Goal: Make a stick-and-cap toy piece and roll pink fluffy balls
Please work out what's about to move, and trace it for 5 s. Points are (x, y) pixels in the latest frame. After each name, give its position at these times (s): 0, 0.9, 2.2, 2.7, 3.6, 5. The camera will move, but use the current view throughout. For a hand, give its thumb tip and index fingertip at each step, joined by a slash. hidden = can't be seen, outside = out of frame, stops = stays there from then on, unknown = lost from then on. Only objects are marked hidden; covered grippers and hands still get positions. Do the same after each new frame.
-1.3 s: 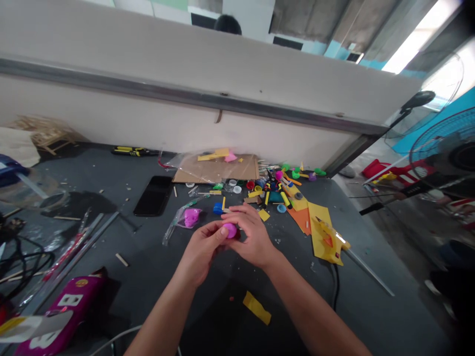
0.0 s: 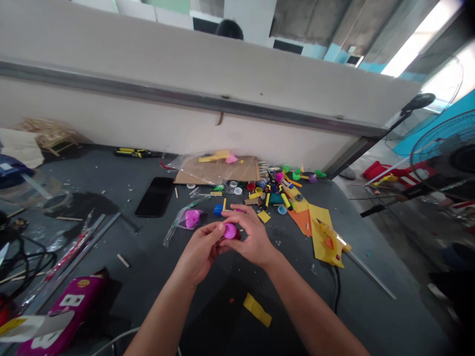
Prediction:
pink clay ball: (229, 231) (230, 229) (242, 247) (248, 244) (237, 237) (237, 238)
left hand: (226, 225)/(230, 227) (225, 222)/(231, 226) (249, 245)/(246, 245) (247, 243)/(248, 240) (236, 234)/(239, 239) (235, 234)/(238, 239)
right hand: (221, 244)/(223, 225) (221, 240)/(225, 222) (240, 258)/(241, 237) (247, 249)/(246, 237) (234, 247)/(233, 229) (234, 245)/(235, 230)

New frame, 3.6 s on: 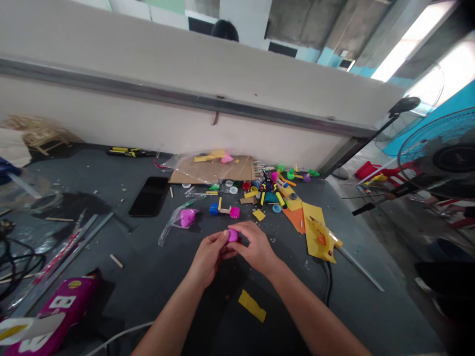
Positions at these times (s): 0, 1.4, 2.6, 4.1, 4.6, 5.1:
pink clay ball: (232, 235) (232, 236) (233, 232) (233, 238) (220, 245) hidden
left hand: (231, 232)/(234, 237) (230, 232)/(233, 237) (229, 232)/(233, 236) (232, 234)/(234, 237) (212, 219)/(232, 220) (205, 220)/(227, 213)
right hand: (229, 244)/(228, 228) (229, 243)/(230, 228) (227, 239)/(227, 225) (224, 248)/(227, 228) (213, 265)/(216, 233) (190, 279)/(199, 219)

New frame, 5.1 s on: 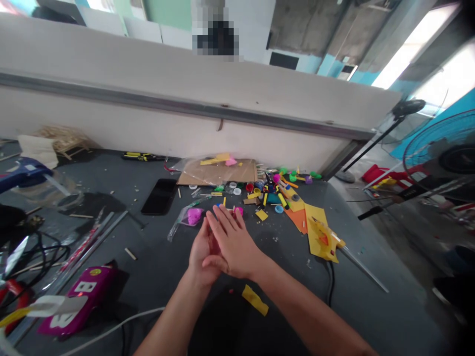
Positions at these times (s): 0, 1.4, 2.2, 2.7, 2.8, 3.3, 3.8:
left hand: (210, 215)/(231, 209) (226, 226)/(232, 225) stops
right hand: (197, 266)/(205, 213) (227, 238)/(231, 220) stops

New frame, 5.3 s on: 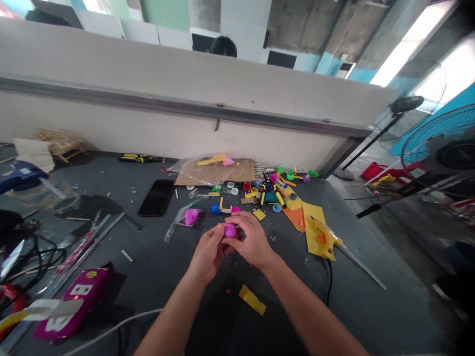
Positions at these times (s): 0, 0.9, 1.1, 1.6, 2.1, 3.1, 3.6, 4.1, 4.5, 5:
pink clay ball: (230, 230) (230, 229) (230, 229) (231, 231) (252, 211) (232, 204) (231, 205) (236, 200) (242, 219) (237, 232)
left hand: (225, 224)/(230, 229) (227, 224)/(232, 228) (225, 224)/(231, 227) (225, 223)/(232, 230) (234, 229)/(233, 228) (232, 215)/(232, 206) (232, 217)/(235, 210) (232, 216)/(230, 207) (233, 217)/(237, 218) (237, 228)/(238, 229)
right hand: (223, 239)/(225, 223) (223, 239)/(225, 219) (223, 238)/(225, 221) (222, 242)/(223, 221) (250, 213)/(250, 204) (233, 208)/(228, 198) (232, 209)/(227, 200) (236, 204)/(233, 195) (243, 225)/(242, 214) (236, 236)/(234, 226)

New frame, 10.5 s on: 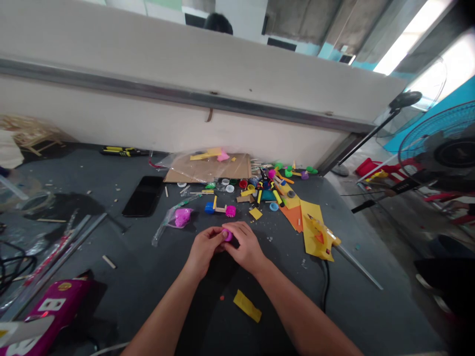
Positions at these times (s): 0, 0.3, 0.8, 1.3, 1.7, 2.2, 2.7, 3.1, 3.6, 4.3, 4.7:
left hand: (228, 233)/(228, 232) (228, 232)/(229, 230) (228, 230)/(230, 230) (230, 234)/(232, 232) (228, 231)/(231, 232) (225, 228)/(227, 224) stops
right hand: (225, 242)/(221, 227) (227, 240)/(222, 226) (226, 240)/(224, 226) (226, 240)/(225, 227) (224, 242)/(227, 227) (234, 225)/(230, 227) (231, 230)/(230, 229) (233, 228)/(230, 226) (228, 235)/(228, 222) (227, 237)/(231, 227) (227, 238)/(228, 226)

